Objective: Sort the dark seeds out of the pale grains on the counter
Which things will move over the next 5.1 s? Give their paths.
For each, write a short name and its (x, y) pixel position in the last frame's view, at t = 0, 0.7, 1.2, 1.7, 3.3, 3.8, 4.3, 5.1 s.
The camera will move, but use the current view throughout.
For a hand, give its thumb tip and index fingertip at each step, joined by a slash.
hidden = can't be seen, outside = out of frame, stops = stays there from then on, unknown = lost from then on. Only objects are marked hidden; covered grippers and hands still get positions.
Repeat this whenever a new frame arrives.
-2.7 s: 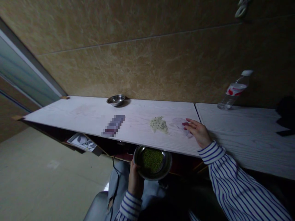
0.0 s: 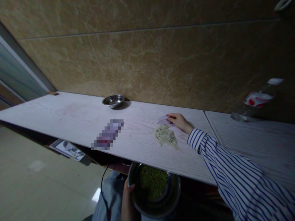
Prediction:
clear plastic protractor: (166, 122) (163, 125) (161, 128) (158, 133) (159, 140) (160, 141) stops
pile of white rice mixed with mung beans: (165, 136) (165, 136) (164, 136) (163, 140) (160, 145) stops
left hand: (136, 179)/(133, 166) (135, 178)/(134, 168) (134, 180)/(134, 169) (135, 182)/(134, 168) (137, 184)/(139, 174) unknown
right hand: (166, 119)/(164, 117) (162, 123)/(160, 121) (159, 126)/(157, 124) (157, 129)/(153, 128) (160, 137)/(155, 135) (162, 137)/(157, 135) (162, 137)/(158, 136) (162, 135)/(160, 135)

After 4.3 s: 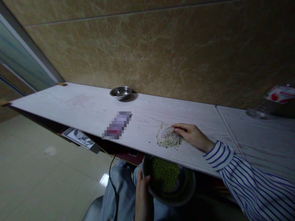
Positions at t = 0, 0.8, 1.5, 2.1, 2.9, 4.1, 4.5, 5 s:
clear plastic protractor: (171, 133) (172, 133) (173, 132) (179, 139) (178, 143) (188, 149) (187, 150) (184, 151)
left hand: (149, 173)/(148, 162) (147, 173)/(146, 161) (149, 174)/(149, 163) (148, 173)/(149, 163) (149, 174)/(150, 163) (151, 174)/(151, 168) stops
right hand: (173, 130)/(168, 129) (173, 128)/(170, 128) (175, 129)/(172, 126) (178, 136)/(177, 133) (176, 140)/(174, 137) (188, 146)/(186, 145) (188, 147)/(185, 146) (188, 150)/(183, 147)

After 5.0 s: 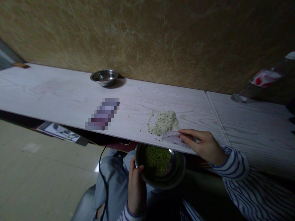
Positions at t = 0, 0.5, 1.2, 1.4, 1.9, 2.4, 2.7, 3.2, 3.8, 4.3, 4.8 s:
clear plastic protractor: (176, 138) (176, 135) (174, 135) (174, 135) (172, 135) (173, 131) (173, 132) (172, 135) (170, 136) (171, 133) (171, 133)
right hand: (179, 136)/(174, 133) (179, 134)/(174, 131) (177, 133)/(172, 130) (178, 133)/(173, 131) (174, 132)/(170, 130) (176, 128)/(172, 126) (177, 130)/(171, 128) (177, 133)/(171, 130) (174, 133)/(168, 131) (176, 131)/(170, 128) (174, 131)/(168, 128)

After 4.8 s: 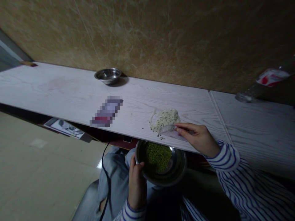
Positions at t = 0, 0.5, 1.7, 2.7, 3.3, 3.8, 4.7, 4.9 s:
clear plastic protractor: (173, 131) (173, 131) (168, 131) (169, 128) (169, 130) stops
right hand: (176, 129)/(171, 126) (175, 129)/(170, 126) (170, 129)/(167, 126) (169, 126)/(167, 123) (169, 128)/(166, 125) (169, 130)/(165, 127) (169, 131)/(166, 129) (170, 129)/(167, 126)

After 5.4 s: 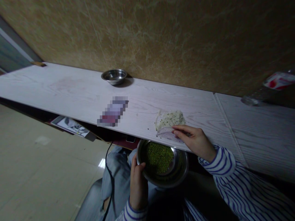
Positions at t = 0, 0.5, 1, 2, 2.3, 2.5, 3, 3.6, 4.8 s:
clear plastic protractor: (170, 133) (169, 133) (172, 131) (169, 133) (172, 130) (172, 129) (169, 130) (170, 129) (165, 128)
right hand: (172, 132)/(168, 129) (171, 131)/(167, 128) (172, 129)/(170, 126) (170, 130)/(168, 127) (171, 128)/(169, 126) (172, 127)/(169, 124) (170, 128)/(167, 124) (172, 126)/(168, 123) (166, 125)/(163, 122)

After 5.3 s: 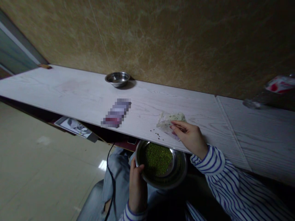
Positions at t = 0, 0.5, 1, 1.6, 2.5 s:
clear plastic protractor: (169, 128) (171, 125) (165, 124) (144, 128) (156, 141)
left hand: (142, 162)/(143, 152) (142, 162)/(142, 153) (138, 161)/(140, 152) (136, 162)/(138, 152) unknown
right hand: (169, 126)/(167, 122) (171, 124)/(169, 121) (166, 122)/(162, 117) (144, 124)/(142, 123) (154, 138)/(150, 137)

